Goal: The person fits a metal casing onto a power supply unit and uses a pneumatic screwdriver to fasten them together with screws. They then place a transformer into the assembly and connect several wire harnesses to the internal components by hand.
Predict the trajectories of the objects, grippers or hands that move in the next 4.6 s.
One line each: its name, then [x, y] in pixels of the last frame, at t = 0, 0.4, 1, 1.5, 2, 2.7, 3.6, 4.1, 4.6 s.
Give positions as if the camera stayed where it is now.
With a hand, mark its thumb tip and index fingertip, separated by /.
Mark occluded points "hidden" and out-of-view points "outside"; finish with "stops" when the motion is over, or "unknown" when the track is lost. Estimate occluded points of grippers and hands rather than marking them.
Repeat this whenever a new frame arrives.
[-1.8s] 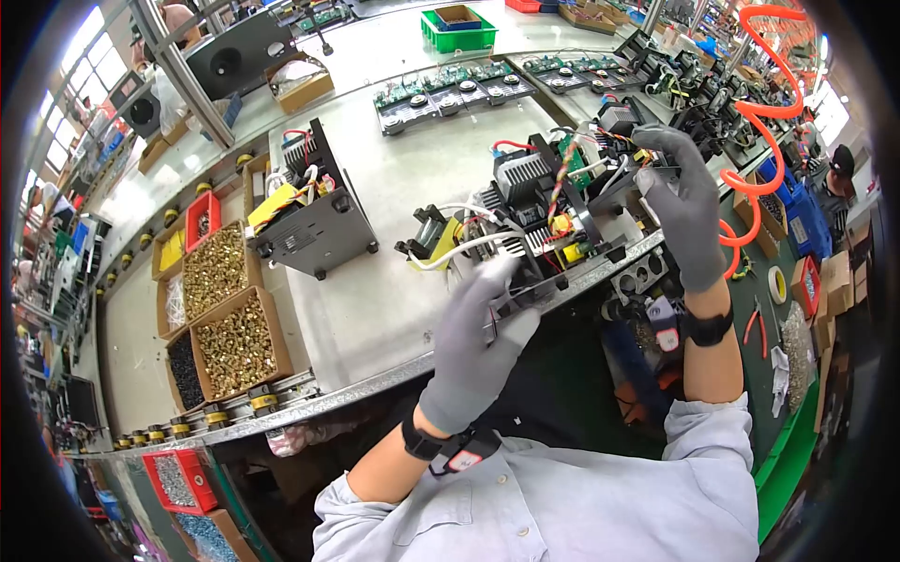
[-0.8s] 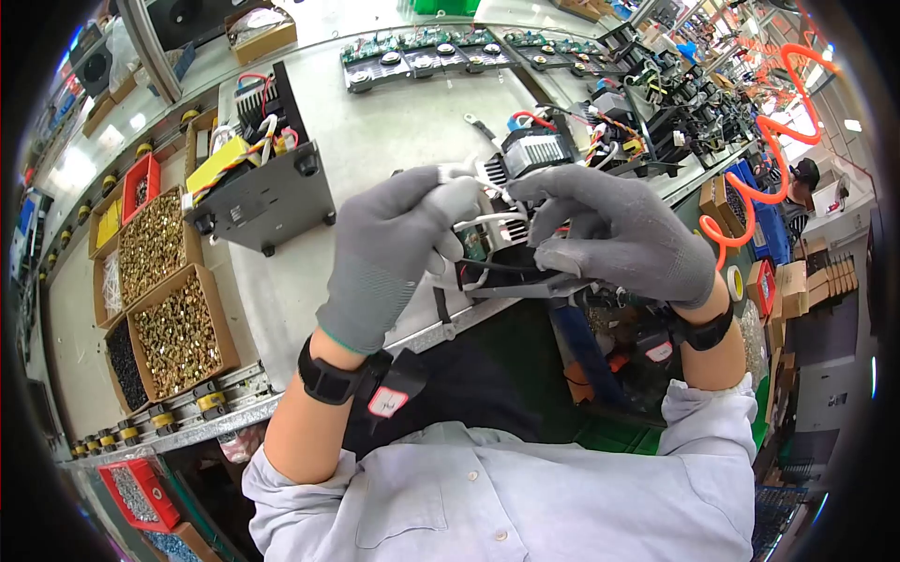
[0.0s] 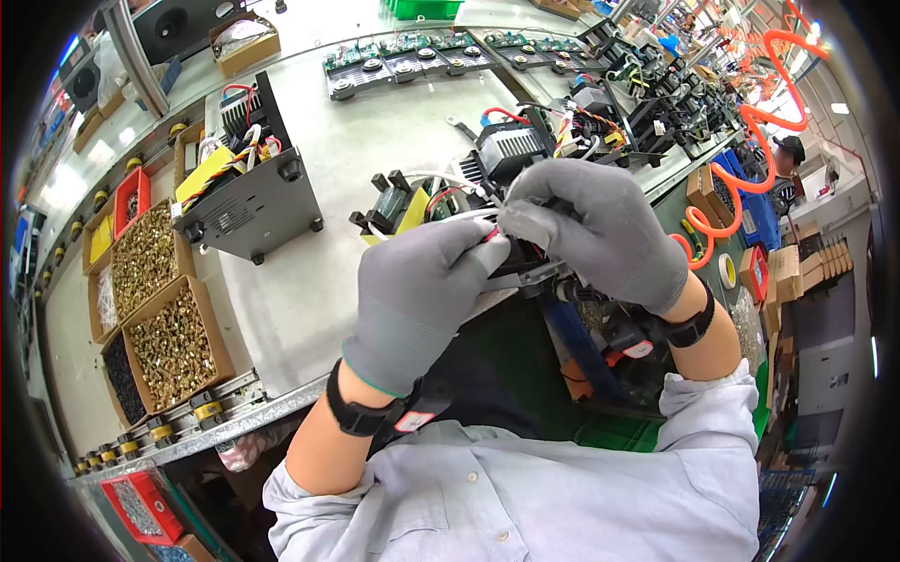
black power supply assembly: [506, 190] [500, 198] [491, 211] [541, 196] [541, 193] [534, 199] [548, 213] stops
left hand: [491, 250]/[485, 233] [484, 266]/[492, 240] [355, 216]/[379, 209] [543, 204]/[535, 199] [533, 187]/[531, 181] [533, 208]/[534, 195] [547, 205]/[539, 198] [558, 198]/[545, 203] [552, 198]/[531, 207]
right hand: [512, 219]/[520, 210] [510, 227]/[509, 215] [499, 267]/[463, 275] [598, 225]/[579, 214] [590, 216]/[571, 213] [588, 232]/[603, 221] [580, 208]/[582, 208] [581, 199]/[581, 211] [588, 201]/[587, 215]

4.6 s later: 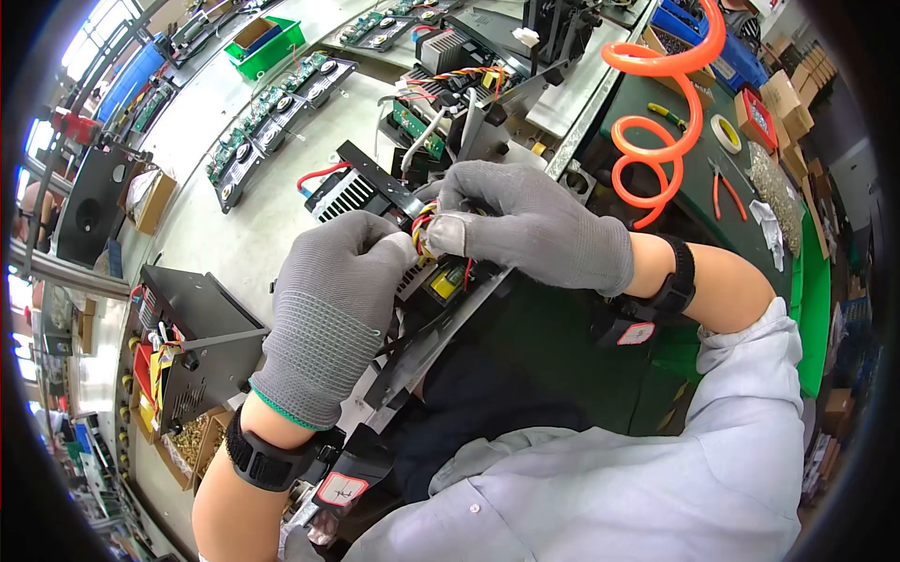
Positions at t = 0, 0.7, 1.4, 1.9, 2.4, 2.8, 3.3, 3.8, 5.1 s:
black power supply assembly: [408, 253] [403, 263] [372, 286] [372, 286] [372, 286] [372, 286] [383, 300] [377, 275] [377, 285]
yellow-taped transformer: hidden hidden hidden [279, 323] [283, 317] [264, 306] [298, 326] [359, 336] [382, 342]
left hand: [401, 242]/[395, 255] [405, 271]/[411, 242] [254, 355]/[247, 315] [281, 351]/[288, 322] [307, 365]/[255, 321] [314, 350]/[222, 268] [314, 348]/[234, 262] [336, 356]/[341, 271] [363, 390]/[333, 309]
right hand: [434, 232]/[462, 230] [424, 226]/[446, 224] [414, 228]/[458, 239] [239, 266]/[249, 163] [333, 294]/[328, 244] [339, 272]/[306, 249] [407, 370]/[426, 383] [412, 314]/[461, 193] [412, 353]/[445, 211]

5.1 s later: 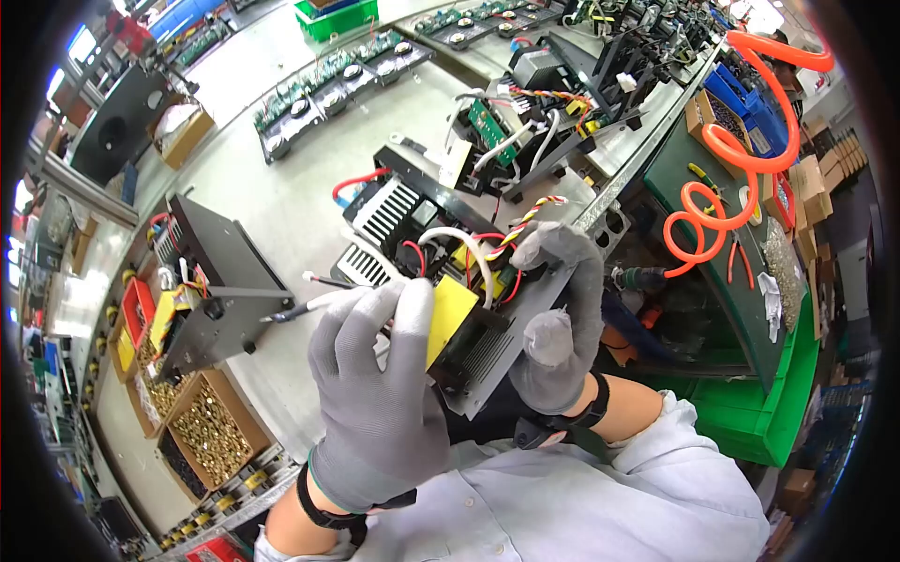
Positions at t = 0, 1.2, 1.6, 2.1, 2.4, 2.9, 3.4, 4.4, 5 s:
black power supply assembly: [450, 274] [331, 176] stops
black power supply assembly: [534, 119] [532, 127] [555, 170] [560, 177] [560, 177] [560, 177] [585, 167] [567, 163] [560, 160]
yellow-taped transformer: [457, 330] [289, 173] stops
left hand: [417, 375]/[419, 287] [496, 293]/[492, 243] [487, 304]/[472, 286] [501, 362]/[476, 345] [544, 379]/[517, 360] [571, 387]/[541, 402] [578, 186]/[581, 175] [580, 206]/[575, 188] [582, 196]/[582, 180]
right hand: [509, 344]/[555, 220] [583, 167]/[580, 150] [640, 247]/[632, 216] [546, 344]/[545, 320] [538, 326]/[545, 327] [516, 274]/[516, 302] [687, 176]/[677, 124] [651, 176]/[645, 178] [626, 181]/[643, 170]

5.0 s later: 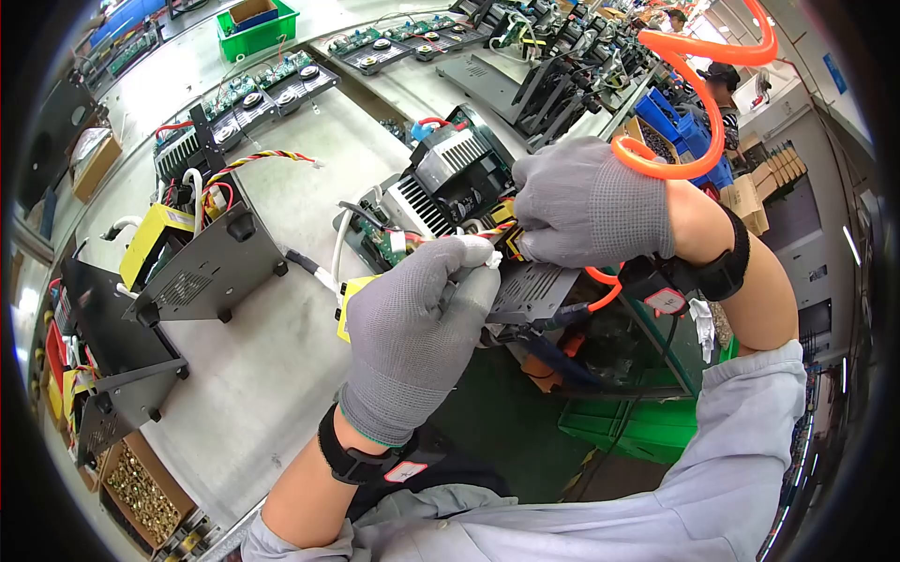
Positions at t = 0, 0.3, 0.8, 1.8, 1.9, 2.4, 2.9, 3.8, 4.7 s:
black power supply assembly: [461, 214] [459, 214] [462, 215] [460, 212] [462, 210] [451, 209] [457, 195] [471, 213] [478, 203]
left hand: [480, 272]/[480, 253] [488, 280]/[485, 255] [469, 272]/[463, 253] [430, 279]/[432, 260] [434, 266]/[435, 254] [407, 273]/[411, 259] [486, 244]/[480, 235] [496, 269]/[497, 262] [498, 234]/[499, 227]
right hand: [540, 241]/[562, 224] [545, 242]/[560, 223] [582, 232]/[567, 206] [535, 240]/[505, 229] [532, 251]/[516, 238] [491, 275]/[517, 242] [497, 278]/[507, 249] [554, 246]/[572, 234] [523, 190]/[554, 192]

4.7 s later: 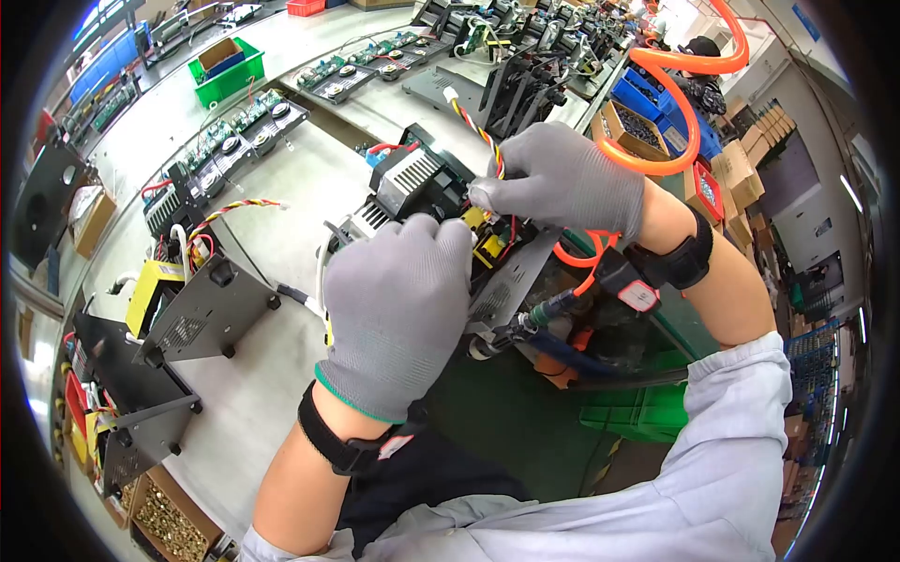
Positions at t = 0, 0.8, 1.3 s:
black power supply assembly: [443, 218] [468, 215] [464, 218]
left hand: [456, 248]/[454, 241] [462, 221]/[455, 207] [467, 220]/[464, 201]
right hand: [478, 200]/[515, 196] [500, 191]/[502, 205] [488, 214]/[487, 216]

